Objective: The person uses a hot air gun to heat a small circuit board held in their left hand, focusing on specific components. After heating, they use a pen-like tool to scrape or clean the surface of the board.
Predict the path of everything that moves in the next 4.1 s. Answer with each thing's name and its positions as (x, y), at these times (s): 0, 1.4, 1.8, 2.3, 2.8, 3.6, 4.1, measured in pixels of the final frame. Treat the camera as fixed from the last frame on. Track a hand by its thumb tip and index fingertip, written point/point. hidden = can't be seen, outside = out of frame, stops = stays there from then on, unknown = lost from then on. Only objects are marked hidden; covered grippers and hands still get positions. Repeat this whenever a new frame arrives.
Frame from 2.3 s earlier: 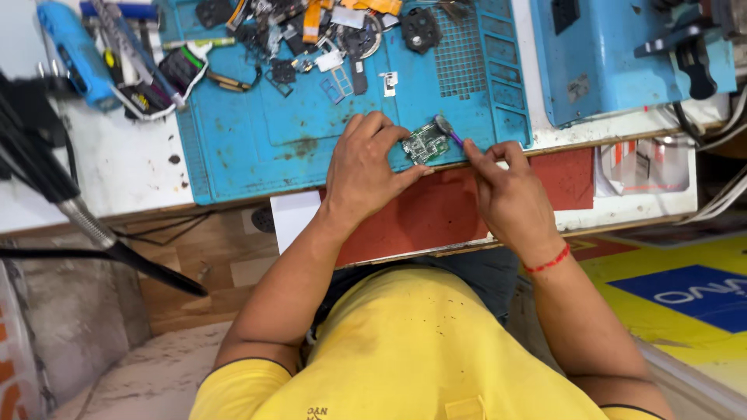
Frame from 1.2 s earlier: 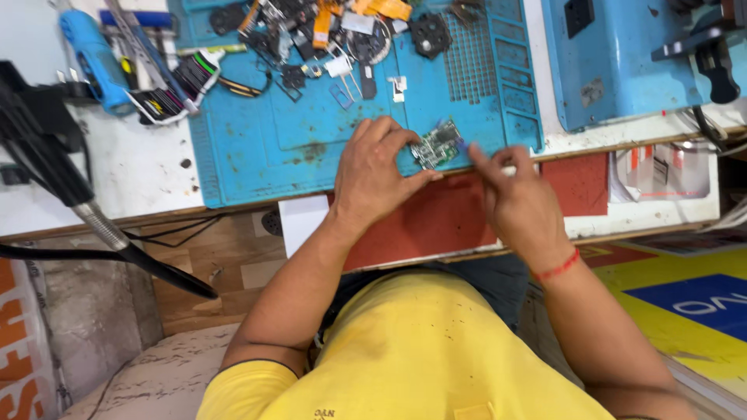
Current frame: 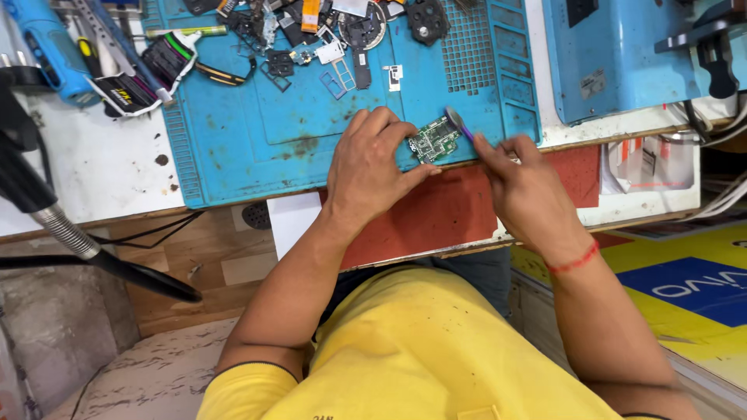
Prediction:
purple-handled toothbrush: (466, 132) (440, 170) (467, 134) (450, 155) (445, 170) (463, 133) (452, 150)
right hand: (491, 171)/(475, 142) (479, 201)/(452, 158) (493, 182)/(476, 143) (473, 194)/(462, 156) (476, 199)/(455, 162) (484, 176)/(473, 143) (479, 190)/(465, 154)

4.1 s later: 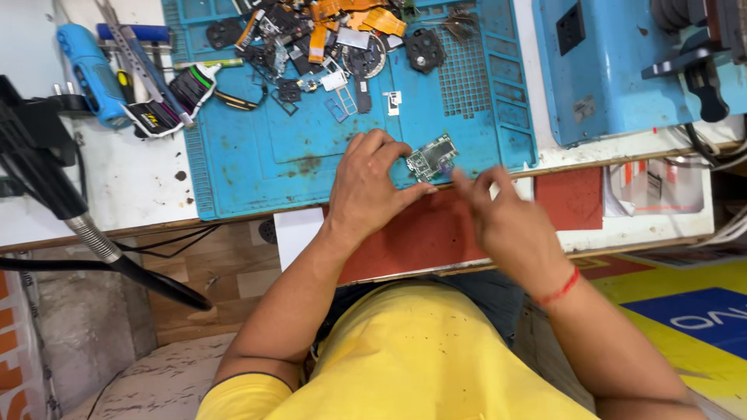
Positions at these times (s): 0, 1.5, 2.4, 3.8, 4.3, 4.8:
purple-handled toothbrush: (448, 170) (434, 177) (437, 174) (454, 165) (459, 158) (456, 164)
right hand: (475, 209)/(461, 174) (482, 215)/(456, 185) (479, 208)/(452, 180) (472, 194)/(462, 165) (475, 182)/(460, 157) (476, 196)/(458, 183)

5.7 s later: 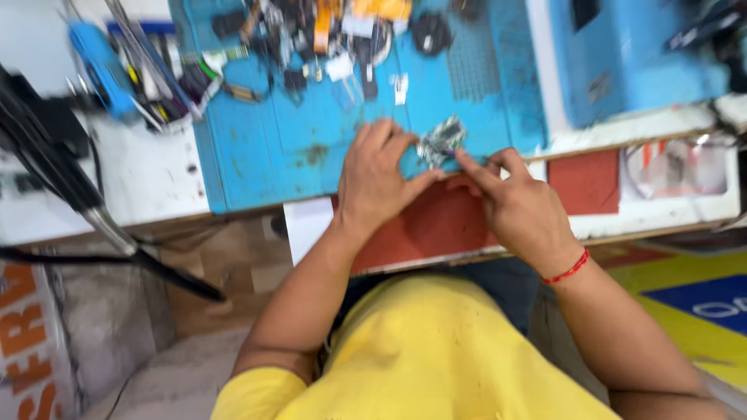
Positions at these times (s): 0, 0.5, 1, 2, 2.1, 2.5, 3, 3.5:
purple-handled toothbrush: (453, 153) (459, 138) (458, 142) (467, 122) (459, 145) (453, 161) (451, 172) (457, 132)
left hand: (439, 173)/(416, 136) (436, 177)/(414, 142) (437, 178)/(416, 145) (436, 179)/(415, 145) (436, 178)/(416, 144) (434, 178)/(416, 143) (441, 176)/(419, 141) (446, 175)/(432, 143)
right hand: (489, 180)/(458, 141) (487, 187)/(460, 154) (485, 179)/(464, 144) (498, 171)/(470, 139) (496, 177)/(466, 148) (482, 184)/(456, 149) (480, 187)/(460, 158) (491, 173)/(469, 138)

